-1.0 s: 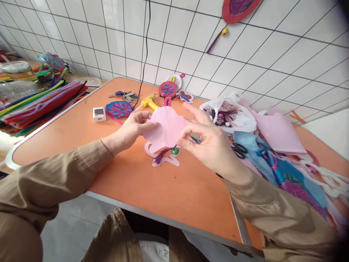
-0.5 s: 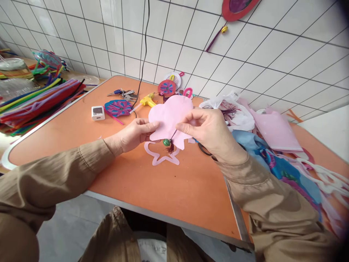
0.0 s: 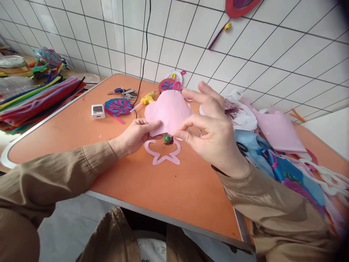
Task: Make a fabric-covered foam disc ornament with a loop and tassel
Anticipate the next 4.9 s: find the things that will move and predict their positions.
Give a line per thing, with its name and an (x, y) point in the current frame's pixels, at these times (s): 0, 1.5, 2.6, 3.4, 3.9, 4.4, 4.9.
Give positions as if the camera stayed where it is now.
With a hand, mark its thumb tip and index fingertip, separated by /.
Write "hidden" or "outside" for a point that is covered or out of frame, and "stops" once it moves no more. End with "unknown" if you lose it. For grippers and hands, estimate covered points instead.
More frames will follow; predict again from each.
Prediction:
pink foam shape with loop: (169, 114) (170, 120) (167, 116) (167, 122) (166, 121) (166, 124) (166, 127)
maroon tassel with green bell: (168, 139) (169, 149) (168, 149) (168, 148) (168, 149) (168, 150) (166, 153)
left hand: (165, 121)/(164, 128) (169, 127)/(170, 132) (166, 122)/(164, 131) (171, 128)/(169, 135) (171, 128)/(170, 134) (172, 131)/(170, 139) (175, 142)/(172, 137)
right hand: (174, 126)/(181, 133) (170, 125)/(173, 130) (169, 131)/(172, 138) (170, 127)/(174, 130) (169, 129)/(174, 131) (167, 133)/(174, 122) (166, 132)/(173, 115)

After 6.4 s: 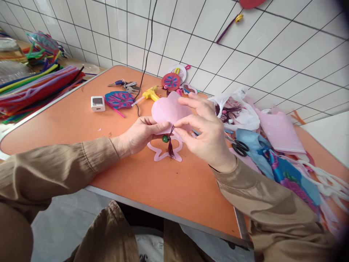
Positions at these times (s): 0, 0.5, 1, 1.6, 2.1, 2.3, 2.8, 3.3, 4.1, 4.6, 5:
pink foam shape with loop: (171, 113) (169, 115) (168, 113) (173, 112) (176, 111) (181, 111) (182, 114) (180, 114) (179, 116) (175, 119) (176, 117)
maroon tassel with green bell: (169, 145) (169, 143) (164, 142) (163, 142) (162, 142) (163, 142) (161, 146) stops
left hand: (174, 122)/(171, 128) (172, 121)/(171, 125) (174, 125)/(169, 126) (174, 127)/(166, 121) (173, 125)/(165, 116) (175, 126)/(166, 119) (176, 130)/(170, 123) (176, 132)/(170, 127) (177, 133)/(171, 127) (175, 134)/(167, 130) (177, 137)/(170, 130)
right hand: (176, 125)/(175, 130) (175, 129)/(170, 133) (181, 128)/(178, 117) (193, 105)/(181, 111) (176, 125)/(179, 121) (175, 125)/(178, 123) (170, 128)/(175, 118) (172, 125)/(176, 113) (173, 122)/(177, 111) (171, 125)/(173, 112) (173, 125)/(175, 116)

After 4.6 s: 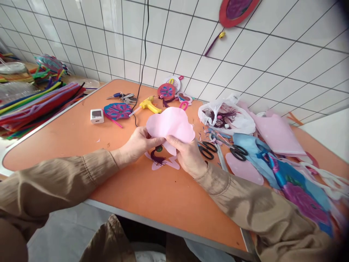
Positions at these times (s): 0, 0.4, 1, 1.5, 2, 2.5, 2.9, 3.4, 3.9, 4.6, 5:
pink foam shape with loop: (170, 127) (171, 125) (171, 124) (171, 125) (170, 123) (170, 124) (171, 123) (162, 110) (174, 127) (158, 106) (166, 120)
maroon tassel with green bell: (155, 154) (156, 154) (156, 153) (156, 154) (155, 153) (155, 153) (155, 153) (152, 143) (155, 151) (147, 139) (152, 144)
left hand: (170, 141)/(163, 138) (173, 144)/(166, 138) (171, 137)/(166, 138) (169, 135)/(167, 137) (168, 134)/(165, 138) (169, 137)/(165, 138) (169, 138)/(165, 138) (158, 124)/(153, 129) (157, 134)/(156, 139) (159, 120)/(154, 121) (166, 131)/(161, 132)
right hand: (166, 133)/(169, 120) (168, 132)/(171, 123) (168, 133)/(171, 124) (167, 134)/(169, 125) (168, 134)/(168, 129) (167, 135)/(169, 127) (168, 135)/(170, 129) (177, 126)/(180, 139) (184, 124)/(168, 128) (181, 122)/(181, 119) (179, 124)/(176, 127)

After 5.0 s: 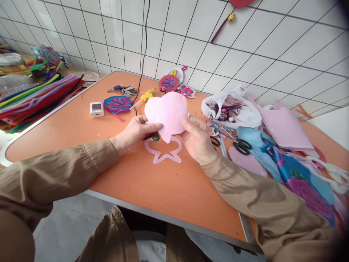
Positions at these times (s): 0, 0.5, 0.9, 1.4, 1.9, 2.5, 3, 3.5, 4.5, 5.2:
pink foam shape with loop: (167, 114) (168, 116) (169, 116) (169, 117) (170, 116) (167, 118) (168, 116) (159, 106) (158, 131) (168, 138)
maroon tassel with green bell: (153, 138) (154, 140) (154, 141) (154, 141) (154, 141) (154, 141) (155, 138) (147, 135) (147, 145) (141, 145)
pink foam outline frame: (164, 149) (164, 149) (164, 149) (164, 149) (164, 149) (164, 149) (164, 149) (163, 148) (183, 153) (183, 153)
left hand: (167, 125)/(163, 127) (169, 135)/(164, 131) (168, 137)/(162, 135) (167, 135)/(163, 135) (168, 133)/(163, 135) (167, 131)/(165, 130) (167, 128)/(161, 131) (161, 118)/(157, 123) (153, 122)/(160, 131) (164, 130)/(167, 134)
right hand: (180, 118)/(178, 122) (177, 121)/(185, 132) (179, 120)/(188, 131) (178, 120)/(187, 132) (179, 120)/(189, 132) (176, 122)/(183, 131) (175, 122)/(178, 128) (165, 139)/(164, 134) (187, 126)/(183, 131) (179, 97)/(181, 108)

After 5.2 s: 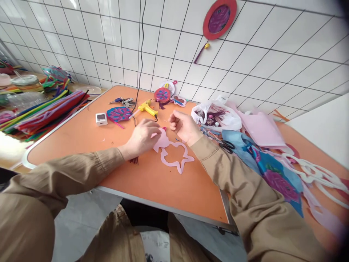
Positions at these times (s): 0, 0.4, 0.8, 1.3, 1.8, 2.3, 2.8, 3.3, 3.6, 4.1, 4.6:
pink foam shape with loop: (162, 140) (152, 134) stops
round blue and purple floral fabric: (119, 114) (119, 114) (119, 114) (116, 116) (137, 104) (175, 130) (173, 147) (176, 144) (172, 149) (172, 144) (173, 149)
left hand: (159, 134)/(162, 138) (185, 150)/(186, 152) (182, 158)/(182, 167) (178, 152)/(179, 155) (189, 164)/(187, 162) (173, 123)/(179, 135) (180, 143)/(173, 148) (178, 150)/(175, 135) (174, 130)/(166, 141) (173, 143)/(169, 143) (159, 124)/(151, 135)
right hand: (169, 107)/(172, 116) (146, 145)/(152, 157) (135, 182)/(145, 189) (125, 121)/(122, 121) (142, 99)/(143, 101) (177, 144)/(170, 142) (181, 146)/(181, 126) (183, 139)/(184, 141) (184, 137)/(188, 147) (182, 138)/(188, 148) (182, 140)/(185, 147)

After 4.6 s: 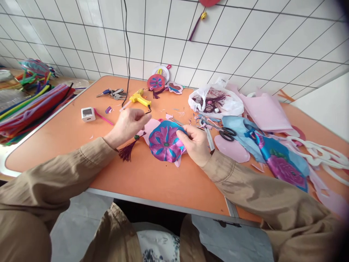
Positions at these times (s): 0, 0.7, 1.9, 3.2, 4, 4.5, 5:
pink foam shape with loop: (151, 128) (147, 127) (156, 123) (145, 140) (150, 124) (153, 114) (155, 119)
maroon tassel with green bell: (129, 148) (129, 148) (137, 148) hidden (136, 150) stops
round blue and purple floral fabric: (167, 142) (165, 145) (165, 145) (160, 131) (157, 131) (156, 135) (156, 139)
left hand: (150, 116)/(142, 129) (141, 124)/(143, 120) (148, 118)/(143, 119) (158, 121)/(156, 120) (159, 122)/(153, 125) (158, 126)/(151, 130) (160, 124)/(154, 131)
right hand: (177, 131)/(181, 139) (173, 136)/(172, 140) (175, 136)/(170, 139) (172, 120)/(173, 121) (169, 125)/(177, 131) (169, 125)/(175, 131) (168, 128)/(171, 133)

